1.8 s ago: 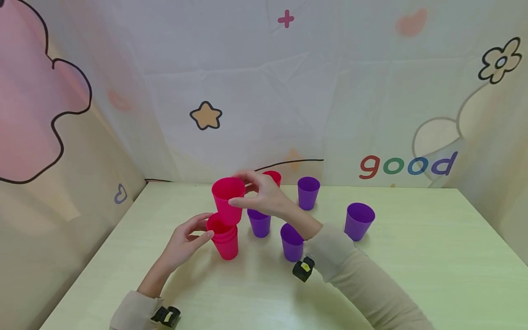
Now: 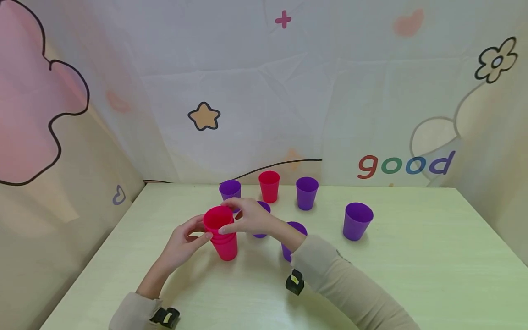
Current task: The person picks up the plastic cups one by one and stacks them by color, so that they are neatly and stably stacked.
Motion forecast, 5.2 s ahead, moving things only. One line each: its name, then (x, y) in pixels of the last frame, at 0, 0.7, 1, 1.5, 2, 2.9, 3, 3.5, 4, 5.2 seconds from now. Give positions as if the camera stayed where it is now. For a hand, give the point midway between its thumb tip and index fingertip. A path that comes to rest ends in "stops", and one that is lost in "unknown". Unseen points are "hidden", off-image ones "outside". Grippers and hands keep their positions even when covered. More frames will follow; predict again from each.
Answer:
right hand: (226, 214) (229, 211) (239, 210) (258, 207) (273, 200) (276, 179) (275, 177) (274, 174) stops

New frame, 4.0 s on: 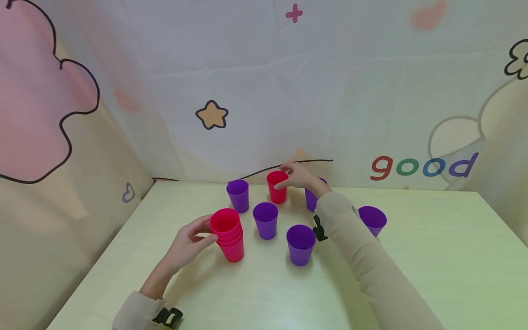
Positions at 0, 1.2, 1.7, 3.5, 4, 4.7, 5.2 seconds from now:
red plastic cup: (278, 187) (278, 182) (278, 180) (290, 194) (287, 198) (266, 196) (249, 193)
right hand: (280, 177) (281, 173) (281, 170) (292, 183) (289, 186) (270, 182) (254, 180)

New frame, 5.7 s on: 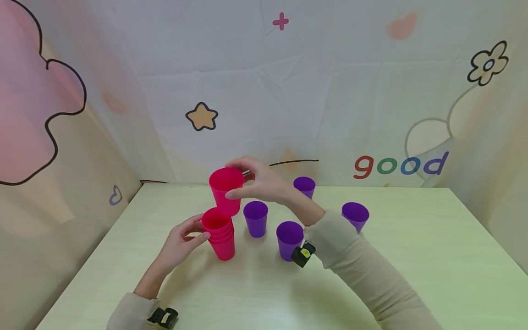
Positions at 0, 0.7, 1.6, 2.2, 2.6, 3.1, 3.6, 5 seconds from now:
red plastic cup: (227, 192) (216, 204) (215, 217) stops
right hand: (232, 180) (221, 192) (221, 207) (223, 208) (234, 205) (255, 204) (281, 207) (351, 215)

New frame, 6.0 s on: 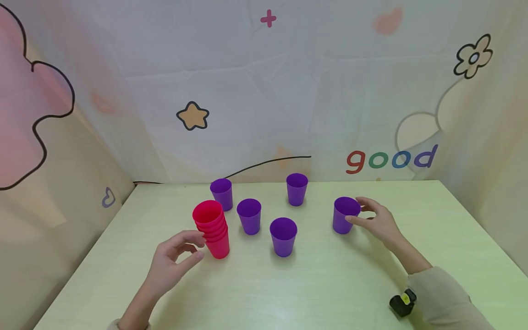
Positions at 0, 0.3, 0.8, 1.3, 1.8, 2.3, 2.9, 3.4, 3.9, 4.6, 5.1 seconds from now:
purple plastic cup: (284, 237) (284, 237) (284, 237) (284, 237) (284, 237) (284, 237) (289, 231) (297, 213) (306, 202) (327, 188) (337, 189)
left hand: (210, 237) (231, 235) (256, 228) (271, 223) (282, 225) (284, 226) (288, 219) (296, 202) (304, 192) (325, 180) (335, 181)

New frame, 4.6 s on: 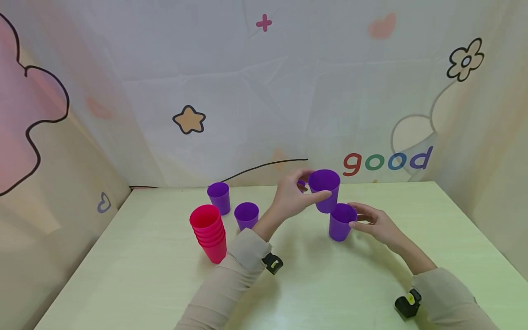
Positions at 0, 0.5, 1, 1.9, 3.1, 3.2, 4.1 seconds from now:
purple plastic cup: (324, 191) (335, 192) (339, 195) (342, 206) (343, 214) stops
left hand: (322, 183) (332, 183) (336, 186) (338, 197) (331, 203) (328, 203) (297, 208)

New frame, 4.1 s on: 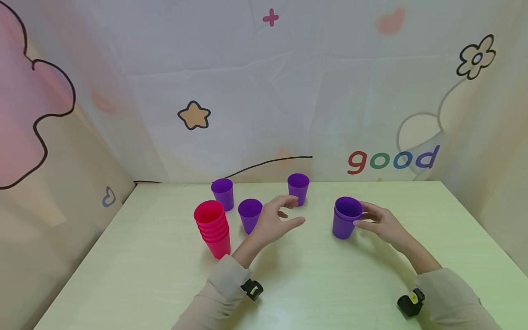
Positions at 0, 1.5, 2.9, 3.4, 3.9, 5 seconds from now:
purple plastic cup: (250, 215) (255, 215) (271, 214) (280, 212) (285, 209) (314, 188)
left hand: (302, 206) (263, 197) (277, 199) (286, 198) (291, 196) (320, 178)

